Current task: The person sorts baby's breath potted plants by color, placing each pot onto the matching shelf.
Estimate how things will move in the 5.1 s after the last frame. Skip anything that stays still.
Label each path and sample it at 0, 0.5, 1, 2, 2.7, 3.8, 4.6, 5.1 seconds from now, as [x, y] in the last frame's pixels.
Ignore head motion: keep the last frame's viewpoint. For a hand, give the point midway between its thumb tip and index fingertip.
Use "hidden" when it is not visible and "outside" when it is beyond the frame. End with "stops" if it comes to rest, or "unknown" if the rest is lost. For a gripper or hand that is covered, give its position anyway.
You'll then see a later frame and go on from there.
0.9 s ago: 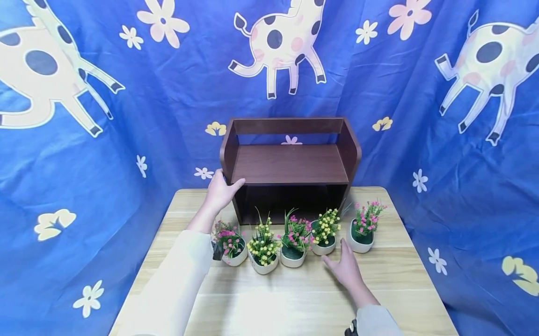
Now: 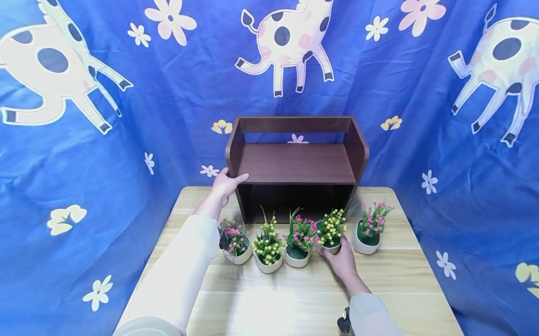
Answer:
yellow-flowered plant in white pot: [330, 234] [331, 235] [332, 233] [334, 217] [336, 208] [343, 184] [341, 170] [338, 163]
right hand: [318, 241] [319, 242] [320, 240] [323, 227] [325, 217] [332, 195] [327, 179] [326, 172]

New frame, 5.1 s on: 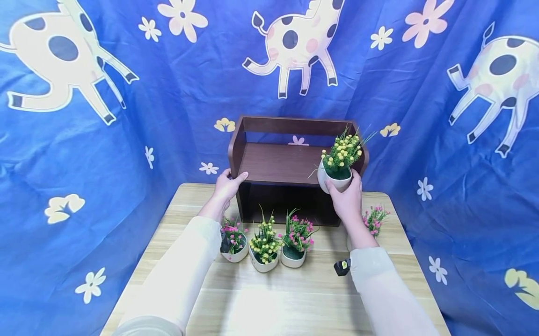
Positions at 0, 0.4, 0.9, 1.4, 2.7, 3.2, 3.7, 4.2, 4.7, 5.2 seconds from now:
yellow-flowered plant in white pot: [339, 165] [338, 161] [336, 158] [334, 154] stops
right hand: [327, 174] [324, 171] [323, 168] [321, 165] [319, 163] [321, 164] [323, 166] [324, 174] [328, 188] [322, 219]

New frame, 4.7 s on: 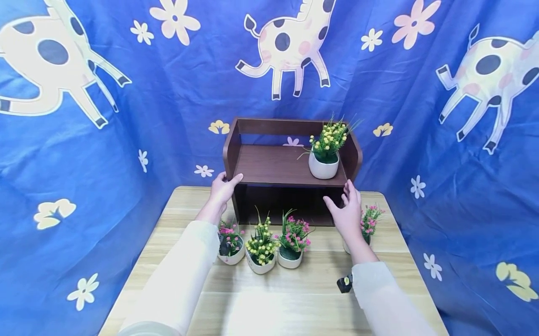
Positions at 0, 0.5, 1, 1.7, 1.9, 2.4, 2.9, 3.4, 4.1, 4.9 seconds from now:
pink-flowered plant in white pot: [291, 243] [291, 243] [291, 243] [291, 243] [291, 243] [291, 243] [292, 242] [291, 243] [291, 242] [294, 230]
right hand: [323, 188] [318, 219] [311, 238] [295, 258] [291, 259] [287, 256] [283, 255] [281, 256] [281, 255] [284, 243]

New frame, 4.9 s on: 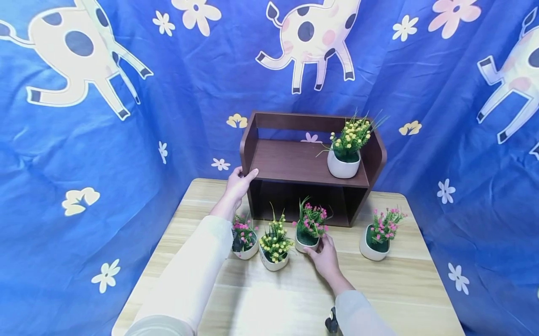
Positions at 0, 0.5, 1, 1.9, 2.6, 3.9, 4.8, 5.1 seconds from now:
pink-flowered plant in white pot: [309, 229] [310, 217] [310, 212] [307, 205] [306, 202] stops
right hand: [298, 240] [301, 227] [300, 222] [297, 214] [296, 210] [298, 207] [300, 218] [300, 227]

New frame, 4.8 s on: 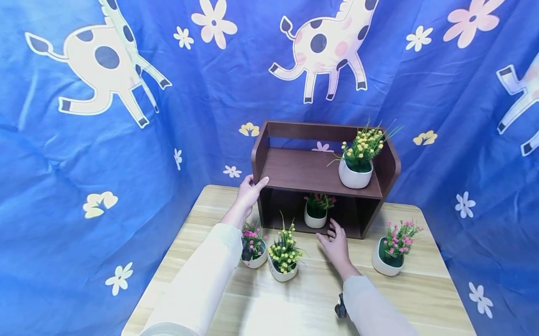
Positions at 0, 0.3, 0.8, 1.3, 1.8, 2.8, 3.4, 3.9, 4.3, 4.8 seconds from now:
right hand: [311, 227] [310, 236] [303, 252] [288, 266] [281, 271] [274, 266] [276, 266] [275, 267] [274, 267] [274, 261]

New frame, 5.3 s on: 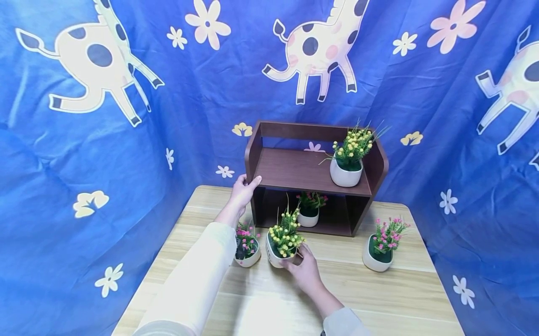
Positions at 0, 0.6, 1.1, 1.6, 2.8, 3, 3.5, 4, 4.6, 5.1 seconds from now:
yellow-flowered plant in white pot: [284, 240] [287, 225] [292, 209] [295, 192] [293, 170] [292, 167] [292, 160] [292, 155] stops
right hand: [272, 251] [272, 239] [276, 225] [281, 206] [283, 181] [282, 177] [280, 171] [279, 166] stops

